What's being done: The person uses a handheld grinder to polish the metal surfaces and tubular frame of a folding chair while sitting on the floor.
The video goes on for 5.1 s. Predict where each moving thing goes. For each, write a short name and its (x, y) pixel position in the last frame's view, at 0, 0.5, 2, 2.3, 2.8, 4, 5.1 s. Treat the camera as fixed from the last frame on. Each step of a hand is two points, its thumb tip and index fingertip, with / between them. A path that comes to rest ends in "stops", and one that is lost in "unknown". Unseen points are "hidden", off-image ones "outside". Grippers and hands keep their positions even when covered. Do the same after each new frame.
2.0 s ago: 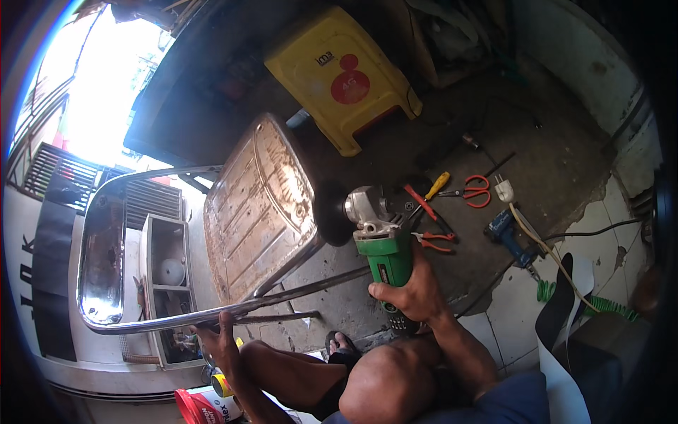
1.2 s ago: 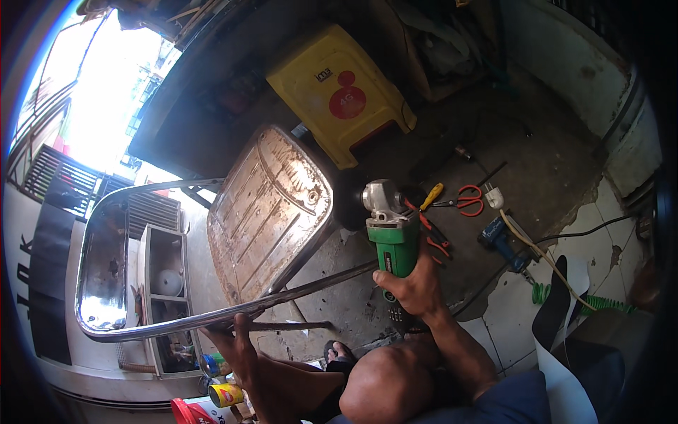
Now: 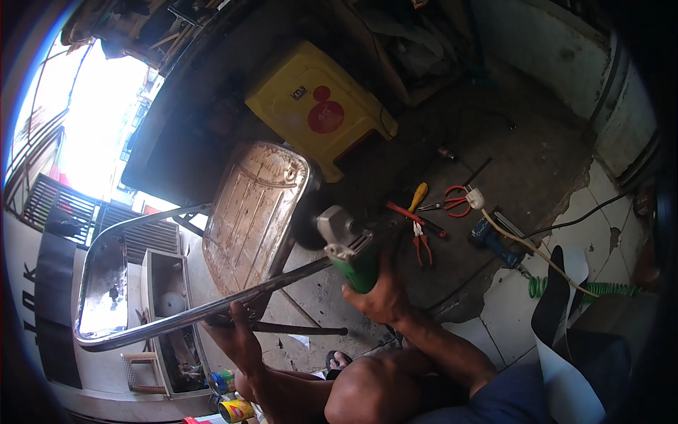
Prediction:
green angle grinder: (351, 252) (323, 252) (322, 239) (302, 243) (287, 224) (304, 249) (358, 252)
rusty metal folding chair: (237, 228) (230, 228) (216, 251) (205, 261) (211, 266) (210, 264) (220, 251)
left hand: (231, 303)/(210, 301) (225, 299)/(211, 300) (238, 293)/(218, 292) (243, 293)/(220, 290) (256, 299)/(228, 293) (245, 305)/(221, 293) (245, 303)/(222, 295)
right hand: (347, 286)/(367, 246) (333, 277)/(345, 237) (338, 282)/(330, 233) (332, 280)/(321, 216) (315, 271)/(321, 208) (327, 290)/(323, 230) (357, 281)/(369, 240)

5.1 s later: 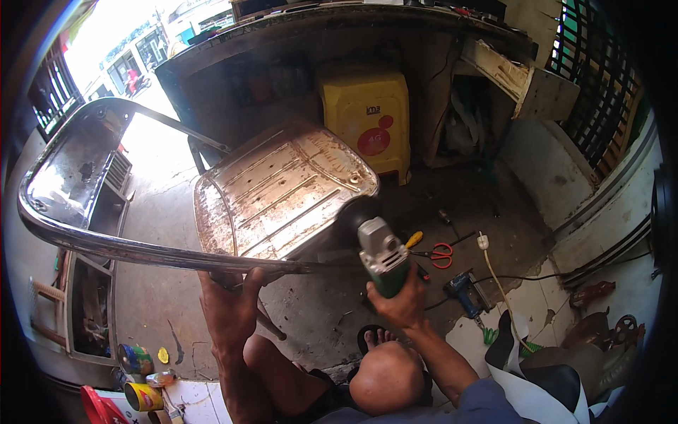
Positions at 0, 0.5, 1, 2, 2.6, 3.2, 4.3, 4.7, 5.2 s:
green angle grinder: (383, 260) (376, 261) (404, 241) (372, 235) (367, 248) (348, 235) (355, 242) (356, 223) (350, 216)
rusty metal folding chair: (254, 199) (261, 194) (255, 197) (232, 217) (235, 219) (231, 220) (221, 218) (214, 221) (209, 222)
left hand: (257, 272)/(223, 252) (245, 274)/(220, 261) (200, 267)/(194, 275) (152, 253)/(151, 253) (154, 253)/(152, 255) (150, 255)/(148, 259) (142, 258)/(145, 264) stops
right hand: (370, 287)/(400, 252) (357, 284)/(388, 252) (398, 273)/(419, 231) (390, 260)/(377, 216) (390, 266)/(373, 221) (384, 252)/(364, 215) (375, 264)/(365, 221) (371, 246)/(369, 212) (359, 246)/(360, 211)

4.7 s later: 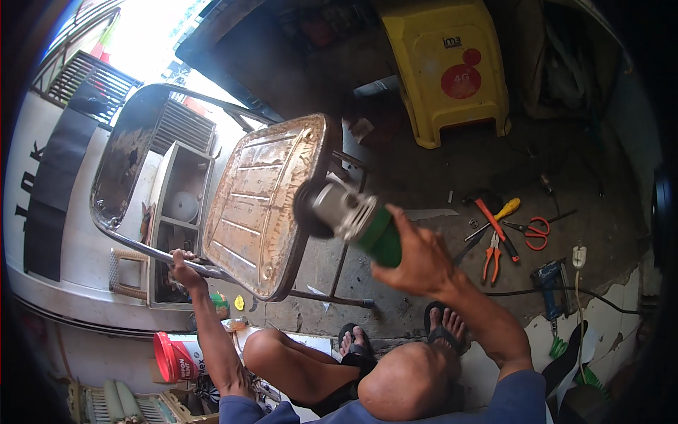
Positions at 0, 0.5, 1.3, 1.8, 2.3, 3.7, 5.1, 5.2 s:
green angle grinder: (366, 225) (364, 211) (375, 148) (363, 222) (369, 267) (404, 183) (335, 112) (318, 114)
rusty metal folding chair: (248, 197) (244, 198) (241, 197) (244, 189) (244, 186) (257, 203) (281, 204) (276, 207)
left hand: (177, 250)/(180, 254) (176, 249)/(180, 255) (177, 250)/(178, 255) (177, 252)/(182, 260) (179, 253)/(184, 259) (196, 270)/(178, 259) (200, 250)/(186, 230) (194, 252)/(179, 233)
right hand: (381, 261)/(390, 206) (371, 254)/(382, 201) (381, 187)/(391, 150) (368, 264)/(380, 210) (370, 304)/(384, 254) (401, 226)/(415, 176) (357, 137)/(367, 99) (343, 138)/(350, 102)

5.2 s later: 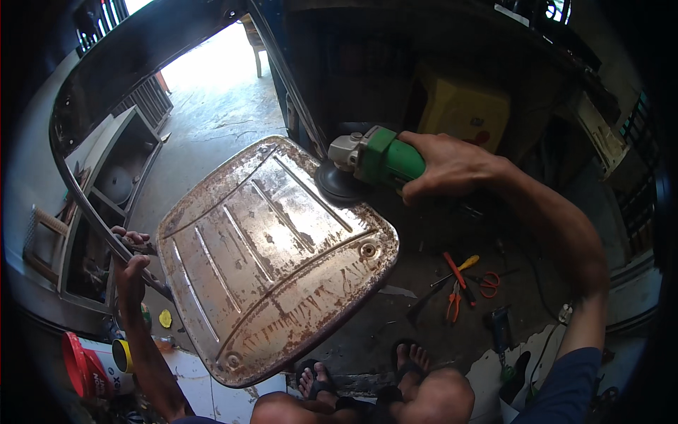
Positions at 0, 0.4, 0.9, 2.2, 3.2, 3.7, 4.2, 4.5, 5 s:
green angle grinder: (381, 157) (442, 205) (408, 178) (373, 168) (443, 226) (372, 288) (255, 340) (233, 309) (237, 319)
rusty metal folding chair: (256, 231) (255, 229) (253, 227) (256, 230) (261, 233) (256, 236) (249, 239) (245, 240) (241, 241)
left hand: (142, 261)/(126, 227) (143, 257)/(128, 226) (142, 249)/(126, 224) (146, 248)/(130, 224) (147, 243)/(132, 221) (150, 231)/(136, 217) (128, 233)/(141, 218) (118, 236)/(143, 222) (119, 236)/(144, 225)
right hand: (416, 198)/(411, 158) (477, 251)/(465, 200) (449, 222)/(440, 174) (407, 210)/(410, 156) (477, 276)/(474, 212) (415, 337)/(399, 265) (310, 378)/(277, 314) (275, 358)/(260, 293) (279, 373)/(260, 291)

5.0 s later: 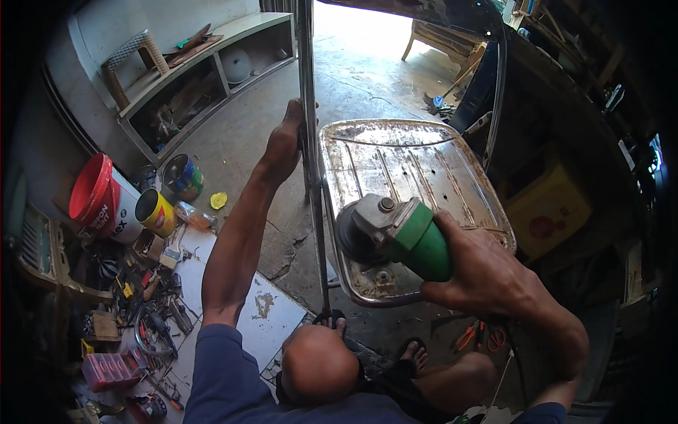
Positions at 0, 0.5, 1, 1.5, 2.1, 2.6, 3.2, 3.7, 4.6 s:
green angle grinder: (411, 235) (403, 218) (409, 232) (418, 261) (441, 273) (436, 287) (462, 281) (532, 222) (479, 273)
rusty metal folding chair: (407, 182) (406, 180) (402, 182) (406, 186) (407, 186) (410, 190) (408, 190) (408, 189) (370, 163)
left hand: (292, 100)/(317, 109) (297, 105)/(321, 116) (298, 104)/(322, 114) (295, 103)/(318, 111) (292, 104)/(316, 112) (289, 103)/(310, 111) (286, 103)/(307, 110) (322, 204)/(292, 178) (348, 104)/(338, 98)
right hand: (432, 290)/(437, 225) (419, 265)/(427, 215) (423, 283)/(432, 221) (433, 314)/(439, 248) (452, 327)/(458, 264) (457, 330)/(462, 271) (480, 320)/(487, 270) (535, 258)/(545, 227) (478, 290)/(467, 278)

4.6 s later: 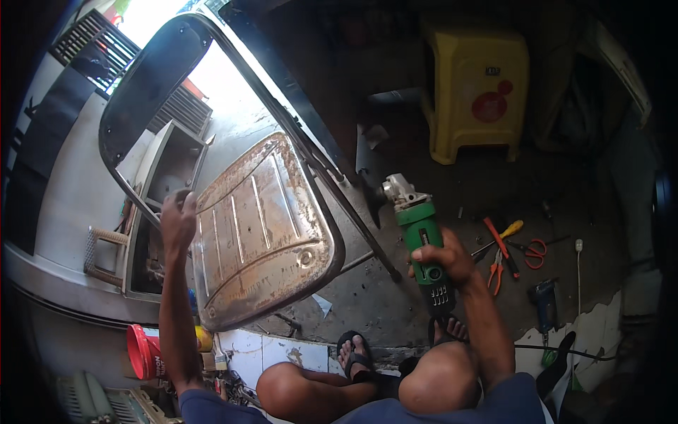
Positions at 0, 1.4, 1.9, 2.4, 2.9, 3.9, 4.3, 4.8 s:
green angle grinder: (417, 227) (436, 250) (458, 306) (438, 271) (420, 231) (444, 310) (441, 302) (439, 298)
rusty metal folding chair: (252, 210) (305, 213) (305, 218) (302, 220) (295, 222) (292, 233) (284, 220) (289, 226)
left hand: (189, 196)/(188, 193) (338, 98)/(358, 110) (335, 98)/(355, 112) (336, 99)/(351, 112) (342, 97)/(348, 108) (338, 91)/(344, 103) (330, 68)/(336, 84) (328, 75)/(330, 89)
right hand: (420, 252)/(413, 239) (445, 291)/(429, 246) (477, 343)/(467, 283) (482, 302)/(469, 254) (475, 272)/(463, 222) (454, 347)/(460, 290) (434, 348)/(450, 294) (437, 341)/(443, 286)

